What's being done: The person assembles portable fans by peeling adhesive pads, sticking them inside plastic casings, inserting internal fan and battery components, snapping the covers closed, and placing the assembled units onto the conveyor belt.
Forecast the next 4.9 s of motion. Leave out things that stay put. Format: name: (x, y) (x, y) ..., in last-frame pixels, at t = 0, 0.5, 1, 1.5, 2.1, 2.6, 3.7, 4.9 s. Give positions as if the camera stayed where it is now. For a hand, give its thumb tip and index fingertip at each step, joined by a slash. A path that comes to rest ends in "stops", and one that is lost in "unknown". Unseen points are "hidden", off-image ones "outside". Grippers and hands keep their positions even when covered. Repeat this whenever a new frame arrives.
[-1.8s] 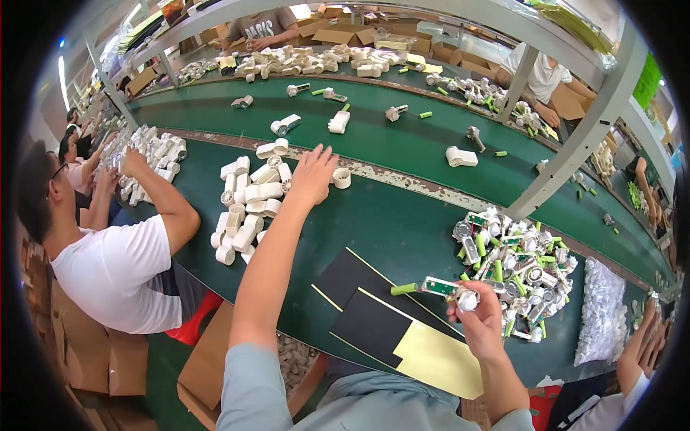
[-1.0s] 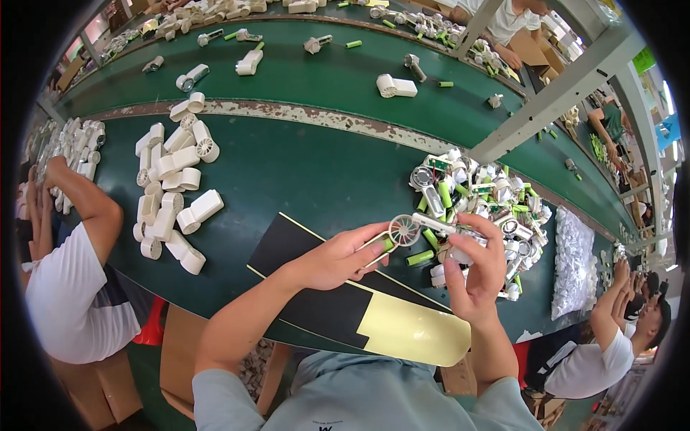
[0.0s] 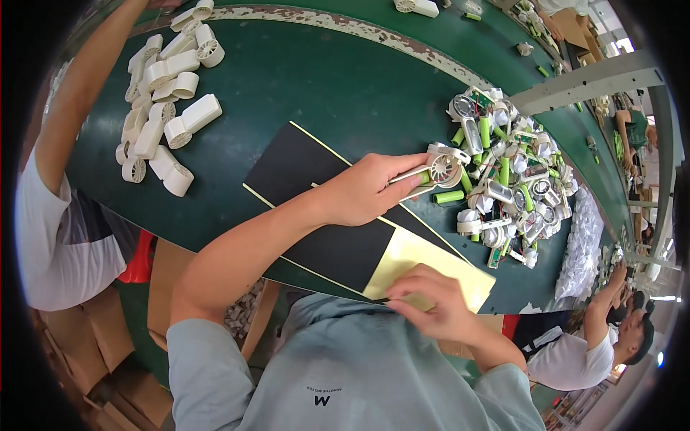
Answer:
white plastic fan casing: (427, 176) (423, 173) (421, 178) (414, 181) (411, 182) (416, 182) (409, 157) (421, 164)
fan module with green battery: (448, 154) (446, 150) (446, 155) (443, 154) (439, 153) (455, 148) (428, 145) hidden
black adhesive pad: (381, 300) (394, 261) (397, 265) (410, 189) hidden hidden hidden hidden
left hand: (417, 179)/(434, 156) (417, 178)/(433, 158) (417, 181)/(432, 162) (397, 181)/(437, 160) (396, 191)/(431, 161) (387, 166)/(418, 159) (423, 168)/(425, 143) (431, 191)/(428, 141)
right hand: (393, 302)/(394, 292) (401, 278)/(404, 259) (408, 278)/(404, 259) (433, 206)/(430, 190) (422, 198)/(412, 186) (467, 182)/(431, 161) (456, 173)/(460, 147) (471, 118)/(444, 134)

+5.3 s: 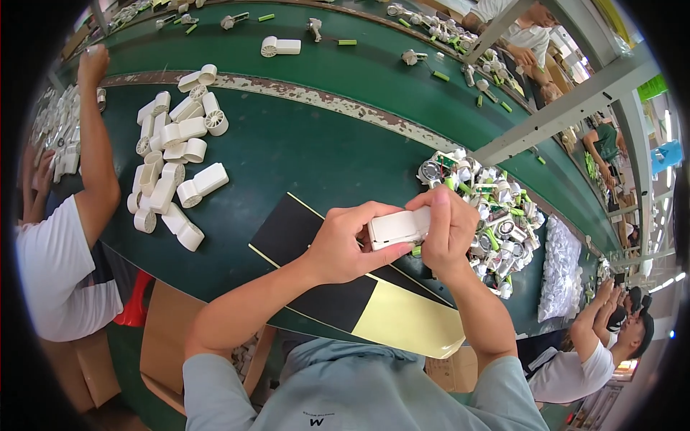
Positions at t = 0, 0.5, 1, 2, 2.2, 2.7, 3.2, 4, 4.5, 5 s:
white plastic fan casing: (400, 228) (397, 225) (405, 232) (359, 171) (348, 141) (422, 64) stops
white plastic fan casing: (215, 113) (215, 113) (215, 113) (215, 113) (215, 113) (215, 108) (266, 118) (308, 126) (351, 154) (344, 150)
fan module with green battery: (414, 57) (414, 57) (414, 57) (414, 57) (414, 57) (414, 57) (414, 57) (363, 68) (445, 227) (472, 257)
left hand: (406, 250)/(403, 215) (404, 240)/(400, 216) (414, 257)/(408, 208) (373, 196)/(363, 172) (354, 165)/(335, 134) (247, 134)/(234, 109) (272, 139)/(266, 123) (313, 130)/(291, 118) (346, 167)/(346, 143) (335, 148)/(348, 141)
right hand: (442, 191)/(416, 206) (435, 186)/(410, 211) (443, 204)/(429, 205) (374, 163)/(372, 146) (366, 147)/(362, 125) (392, 78)/(396, 63) (380, 71)/(391, 61) (386, 130)/(384, 119) (398, 209)/(400, 179) (408, 245)/(402, 220)

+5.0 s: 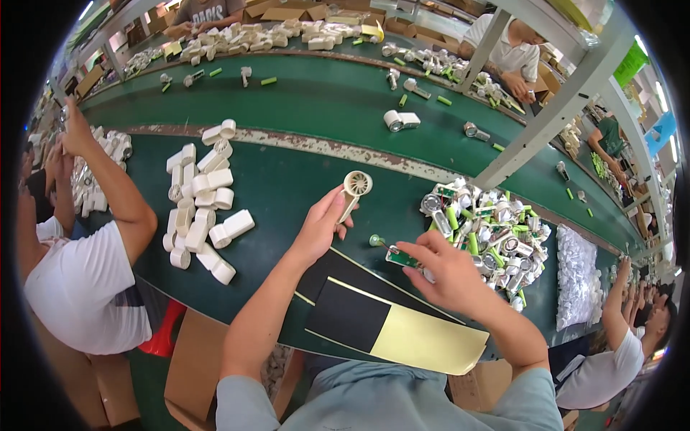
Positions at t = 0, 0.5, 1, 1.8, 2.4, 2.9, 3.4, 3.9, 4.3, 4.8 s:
white plastic fan casing: (351, 194) (389, 243) (399, 251) (402, 248) (399, 249) (398, 251) (399, 250) (393, 251) (381, 259) (395, 245)
fan module with green battery: (408, 260) (422, 221) (429, 221) (402, 229) (404, 230) (406, 232) (408, 229) (408, 229) (400, 231) (407, 225)
black adhesive pad: hidden hidden (384, 308) (384, 308) (384, 307) (400, 319) (405, 314) (392, 257) hidden hidden
left hand: (343, 192)/(355, 185) (376, 222)/(406, 228) (396, 254)/(407, 239) (400, 257)/(405, 243) (397, 255)/(401, 237) (394, 260)/(399, 244) (391, 253)/(404, 237) (383, 258)/(403, 238) (379, 261)/(407, 244) (378, 250)/(400, 237)
right hand: (413, 270)/(404, 249) (425, 227)/(437, 215) (437, 228)/(441, 221) (387, 326)/(390, 309) (380, 324)/(385, 306) (408, 328)/(407, 320) (416, 330)/(402, 317) (409, 266)/(403, 255) (402, 267)/(392, 258) (459, 304)/(464, 301)

